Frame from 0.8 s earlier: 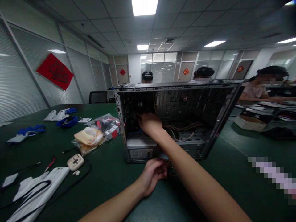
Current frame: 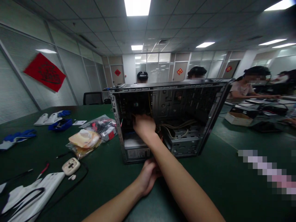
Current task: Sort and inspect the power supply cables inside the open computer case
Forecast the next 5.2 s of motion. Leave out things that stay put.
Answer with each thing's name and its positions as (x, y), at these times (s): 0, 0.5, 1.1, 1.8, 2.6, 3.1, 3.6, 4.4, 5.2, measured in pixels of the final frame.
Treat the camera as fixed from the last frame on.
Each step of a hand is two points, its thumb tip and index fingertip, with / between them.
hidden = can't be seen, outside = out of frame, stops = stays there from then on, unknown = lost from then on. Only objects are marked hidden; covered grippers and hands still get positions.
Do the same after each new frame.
multicolored power cable bundle with white 24-pin connector: (135, 119) (138, 122) (141, 127) (177, 155) (167, 152) (166, 153) (166, 154) (165, 155) (161, 158)
left hand: (161, 160)/(163, 157) (163, 159)/(166, 155) (138, 131)/(147, 131) (169, 169)/(173, 170) (163, 163)/(161, 168) (163, 162)/(162, 164) (162, 162)/(163, 164) (162, 164)/(163, 167) (160, 165)/(162, 167)
right hand: (136, 119)/(138, 121) (135, 117)/(135, 119) (164, 145)/(163, 145) (170, 160)/(162, 161) (166, 159)/(163, 163) (165, 160)/(161, 159) (165, 160)/(163, 163) (165, 160)/(161, 161) (162, 163)/(159, 161)

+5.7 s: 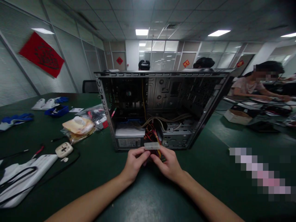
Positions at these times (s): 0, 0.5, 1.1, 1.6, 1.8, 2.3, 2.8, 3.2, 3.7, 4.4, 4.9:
multicolored power cable bundle with white 24-pin connector: (153, 147) (147, 151) (148, 148) (128, 112) (125, 109) (127, 108) (127, 107) (127, 108) (127, 108) (123, 109) (132, 119)
left hand: (150, 153)/(150, 159) (147, 155)/(150, 157) (145, 147)/(147, 162) (147, 145)/(154, 157) (148, 147)/(154, 159) (150, 149)/(155, 165) (150, 150)/(156, 165) (150, 150)/(156, 165) (151, 150)/(156, 165) (147, 148)/(151, 153) (122, 125)/(134, 123)
right hand: (152, 156)/(149, 153) (149, 160)/(146, 159) (148, 159)/(146, 152) (128, 115)/(131, 117) (126, 110)/(128, 111) (127, 110)/(130, 111) (127, 110)/(130, 110) (127, 110)/(131, 111) (127, 111)/(131, 112) (123, 109)/(128, 112) (151, 144)/(154, 148)

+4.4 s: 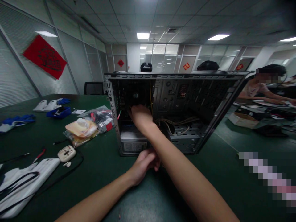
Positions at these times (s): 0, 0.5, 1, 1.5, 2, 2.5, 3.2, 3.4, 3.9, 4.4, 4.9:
multicolored power cable bundle with white 24-pin connector: (129, 111) (140, 121) (168, 159) (162, 150) (164, 151) (164, 150) (163, 151) (163, 152) (160, 155) (158, 170) (151, 170)
left hand: (156, 152)/(159, 157) (130, 127)/(142, 126) (170, 170)/(163, 177) (159, 157)/(158, 161) (158, 156)/(158, 157) (159, 157)/(160, 158) (161, 160)/(162, 158) (161, 160)/(163, 157) (158, 162)/(161, 160) (159, 183)/(166, 158) (153, 182)/(167, 157)
right hand: (130, 111)/(134, 113) (160, 147)/(163, 152) (164, 167)/(162, 170) (159, 153)/(157, 156) (159, 156)/(157, 156) (160, 156)/(157, 155) (161, 157)/(158, 155) (162, 158)/(159, 156) (160, 169)/(159, 168) (161, 183)/(155, 179) (162, 177)/(154, 176)

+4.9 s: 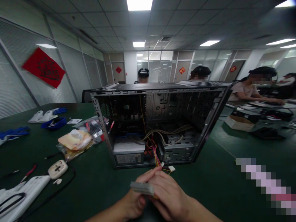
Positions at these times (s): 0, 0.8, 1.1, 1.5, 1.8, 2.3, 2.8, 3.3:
multicolored power cable bundle with white 24-pin connector: (143, 188) outside outside (165, 156) (157, 146) (123, 124) (124, 121) (123, 120)
left hand: (143, 204)/(161, 170) (153, 196)/(154, 195) (148, 187)/(147, 191) (165, 198)/(164, 188) (160, 192)/(166, 178) (159, 193)/(165, 189) (160, 199)/(166, 193) (161, 203)/(167, 195)
right hand: (153, 196)/(146, 195) (157, 215)/(147, 210) outside/(145, 210) (164, 170)/(163, 182) (157, 153)/(158, 160) (124, 125)/(128, 124) (126, 122)/(130, 123) (125, 122)/(129, 123)

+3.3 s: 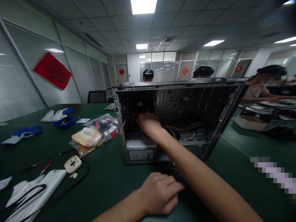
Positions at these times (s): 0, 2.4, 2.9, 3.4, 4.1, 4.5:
multicolored power cable bundle with white 24-pin connector: (136, 116) (144, 126) (144, 126) (144, 126) (163, 144) (174, 168)
left hand: (177, 196)/(183, 189) (169, 170)/(172, 172) (173, 174)/(176, 178) (147, 143)/(154, 135) (154, 154)/(161, 163) (174, 182)/(179, 173)

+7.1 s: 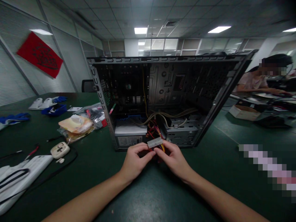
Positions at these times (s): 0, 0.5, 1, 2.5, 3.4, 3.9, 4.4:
multicolored power cable bundle with white 24-pin connector: (155, 144) (155, 144) (156, 145) (153, 144) (160, 167) (150, 147) (123, 102)
left hand: (155, 152)/(155, 154) (153, 152)/(154, 151) (154, 152)/(155, 151) (155, 151)/(155, 147) (162, 180)/(165, 171) (145, 149)/(150, 148) (152, 150)/(155, 162)
right hand: (155, 149)/(154, 151) (155, 149)/(153, 153) (156, 152)/(154, 152) (155, 149)/(156, 156) (167, 169)/(160, 168) (153, 156)/(149, 153) (123, 106)/(127, 108)

